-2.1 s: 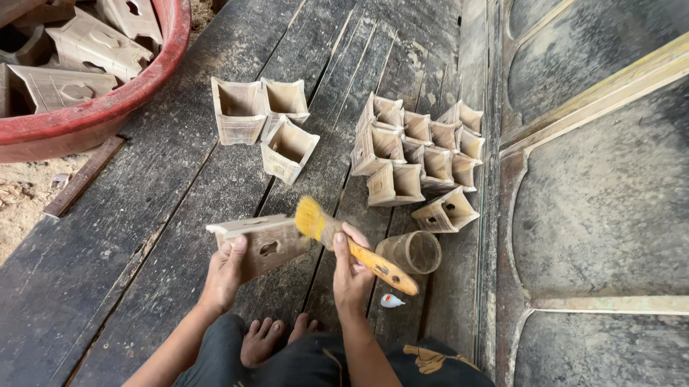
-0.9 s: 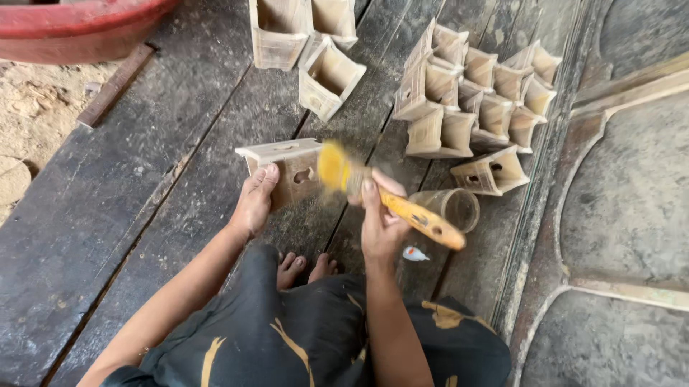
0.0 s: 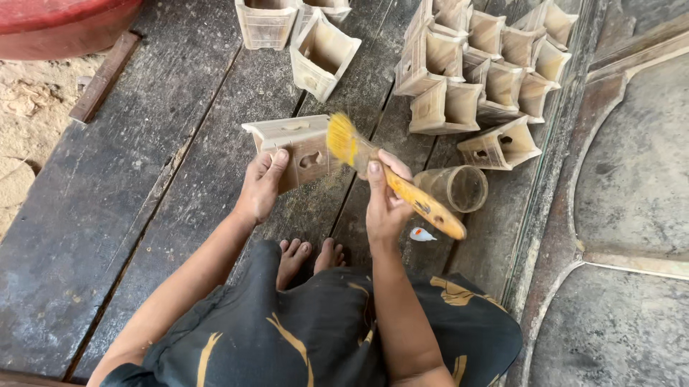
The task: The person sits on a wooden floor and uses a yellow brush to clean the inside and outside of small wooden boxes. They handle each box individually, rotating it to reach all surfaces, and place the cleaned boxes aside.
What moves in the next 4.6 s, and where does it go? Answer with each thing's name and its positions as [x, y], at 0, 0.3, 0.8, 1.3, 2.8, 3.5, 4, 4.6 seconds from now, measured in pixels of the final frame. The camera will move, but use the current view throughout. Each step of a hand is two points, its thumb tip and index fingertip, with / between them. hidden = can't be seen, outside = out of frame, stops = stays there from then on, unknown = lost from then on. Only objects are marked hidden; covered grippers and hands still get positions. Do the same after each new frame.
yellow paintbrush: [388, 174] [387, 187] [386, 179] [362, 181] [349, 209] [399, 172] [389, 192] [364, 191]
small carved wooden box: [291, 152] [281, 152] [295, 152] [288, 153] [301, 143] [293, 148] [293, 170] [287, 141]
left hand: [289, 149]/[297, 168] [271, 150]/[282, 168] [273, 133]/[294, 134] [261, 137]/[286, 132] [279, 140]/[290, 148] [288, 147]/[291, 158] [271, 140]/[291, 150] [271, 139]/[279, 150]
right hand: [376, 170]/[381, 157] [372, 182]/[378, 174] [375, 177]/[380, 162] [344, 179]/[346, 165] [325, 210]/[335, 201] [384, 166]/[393, 157] [382, 185]/[383, 180] [347, 190]/[351, 183]

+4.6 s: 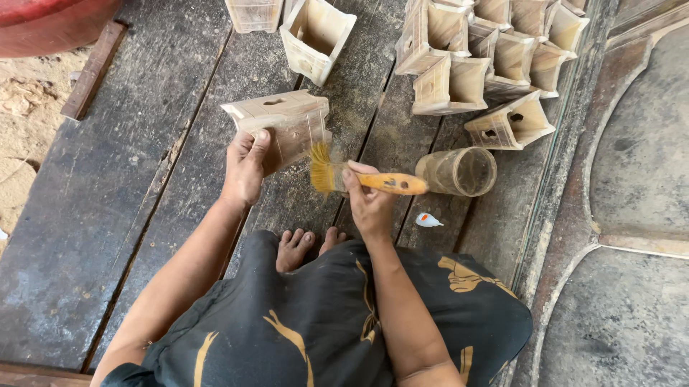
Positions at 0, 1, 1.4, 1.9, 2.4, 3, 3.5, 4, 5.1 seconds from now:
yellow paintbrush: [363, 178] [358, 188] [341, 198] [335, 200] [377, 191] [389, 165] [381, 174] [389, 180] [365, 181]
small carved wooden box: [280, 129] [293, 130] [292, 130] [294, 133] [294, 130] [293, 135] [300, 138] [282, 157] [282, 148]
left hand: [263, 128]/[272, 139] [270, 128]/[289, 131] [260, 131]/[278, 132] [250, 122]/[279, 120] [289, 133]/[278, 132] [296, 144]/[288, 138] [305, 142]/[300, 137] [292, 203]/[271, 160] [261, 137]/[265, 143]
right hand: [345, 178]/[349, 170] [338, 186]/[343, 172] [322, 199]/[327, 190] [309, 202]/[320, 195] [355, 188]/[358, 178] [369, 158]/[372, 146] [356, 176]/[359, 168] [383, 175]/[380, 170] [350, 185]/[351, 174]

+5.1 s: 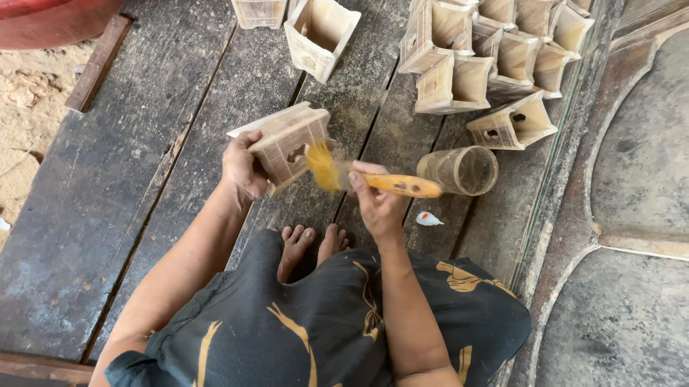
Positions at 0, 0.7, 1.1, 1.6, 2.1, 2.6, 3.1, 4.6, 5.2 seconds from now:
yellow paintbrush: [366, 177] [366, 170] [355, 182] [375, 187] [351, 198] [395, 180] [367, 184] [377, 167] [369, 180]
small carved wooden box: [283, 144] [295, 139] [291, 138] [296, 136] [293, 124] [291, 135] [284, 135] [288, 152] [286, 138]
left hand: [262, 133]/[267, 140] [279, 126]/[287, 134] [271, 133]/[275, 143] [278, 124]/[283, 135] [270, 116]/[274, 125] [267, 107]/[282, 118] [290, 127]/[278, 123] [276, 140]/[275, 142] [268, 130]/[269, 131]
right hand: [351, 181]/[352, 171] [353, 168]/[358, 150] [335, 181]/[338, 166] [357, 185]/[358, 172] [329, 199]/[336, 190] [379, 173]/[380, 162] [350, 184]/[355, 176] [360, 166]/[371, 153] [355, 181]/[363, 170]

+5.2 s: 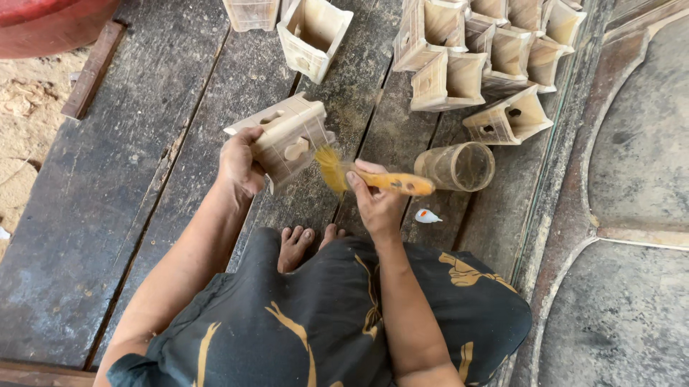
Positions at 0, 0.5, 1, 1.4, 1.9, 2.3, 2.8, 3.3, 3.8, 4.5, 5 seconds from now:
yellow paintbrush: [366, 178] [346, 193] [361, 186] [334, 205] [377, 175] [358, 175] [342, 185] [343, 187] [337, 193] [365, 183] [386, 168]
small carved wooden box: [282, 139] [288, 126] [287, 130] [290, 142] [274, 135] [278, 139] [290, 131] [289, 130] [290, 132] [282, 146] [277, 150]
left hand: [264, 131]/[265, 133] [261, 123]/[266, 126] [268, 125]/[273, 130] [269, 121]/[277, 126] [269, 138]/[272, 139] [258, 132]/[265, 133] [270, 125]/[272, 132] [274, 123]/[276, 129] [272, 110]/[285, 119] [236, 115]/[271, 130] [261, 134]/[258, 141]
right hand: [352, 180]/[359, 169] [328, 195]/[336, 185] [341, 184]/[350, 172] [314, 213]/[318, 201] [363, 174]/[368, 160] [347, 181]/[350, 168] [323, 188]/[328, 173] [327, 189]/[333, 176] [318, 198]/[322, 186] [352, 183]/[355, 174] [376, 168]/[381, 148]

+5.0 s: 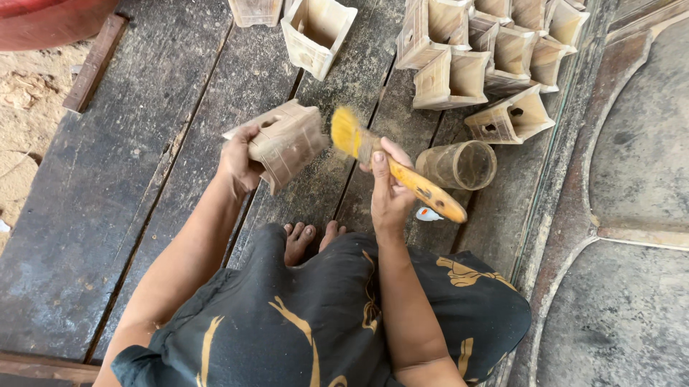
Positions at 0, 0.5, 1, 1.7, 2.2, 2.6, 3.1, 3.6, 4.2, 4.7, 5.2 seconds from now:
yellow paintbrush: [391, 163] [377, 171] [404, 167] [382, 161] [407, 152] [383, 162] [398, 159] [423, 140] [387, 128] [361, 140] [352, 163]
small carved wooden box: [280, 144] [289, 132] [281, 117] [277, 156] [292, 145] [280, 144] [299, 147] [303, 146] [306, 138] [303, 141] [296, 151]
left hand: [264, 127]/[261, 135] [264, 123]/[271, 122] [297, 148]/[297, 128] [277, 165]/[276, 158] [294, 182]/[289, 181] [279, 176]/[288, 178] [279, 196]/[259, 120] [299, 177]/[278, 114] [313, 172]/[282, 107] [316, 171]/[286, 110] [296, 177]/[272, 124]
right hand: [380, 163]/[386, 143] [361, 169]/[365, 152] [393, 163]/[398, 150] [371, 159]/[375, 146] [392, 150]/[402, 138] [366, 159]/[367, 153] [388, 154]/[389, 147] [422, 137]/[422, 124] [367, 123]/[381, 113] [347, 143]/[361, 128] [328, 166]/[339, 164]

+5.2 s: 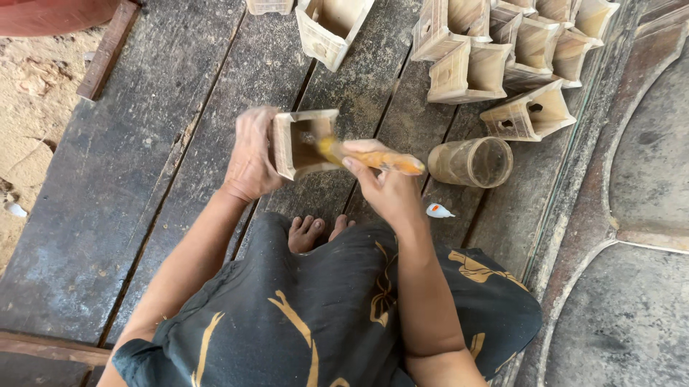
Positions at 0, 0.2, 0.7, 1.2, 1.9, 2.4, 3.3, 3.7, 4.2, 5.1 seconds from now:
yellow paintbrush: [364, 157] [432, 145] [404, 139] [502, 158] [478, 128] [451, 100] [432, 138] [470, 143] [425, 130] [447, 169]
small carved wooden box: [306, 143] [296, 134] [330, 134] [370, 91] [357, 100] [353, 101] [336, 76] [320, 78] [313, 112] [198, 93]
left hand: [304, 169]/[281, 115] [301, 168]/[268, 112] [333, 163]/[314, 102] [361, 122]/[337, 54] [347, 144]/[327, 63] [345, 143]/[339, 64] [329, 105]/[309, 45] [330, 130]/[297, 50] [298, 79]/[320, 80] [216, 131]/[154, 100]
right hand: [339, 160]/[350, 157] [410, 144]/[414, 136] [389, 137]/[398, 124] [493, 154]/[503, 141] [459, 120]/[466, 111] [435, 96]/[452, 90] [416, 140]/[426, 130] [462, 139]/[472, 127] [420, 129]/[426, 116] [440, 164]/[444, 162]

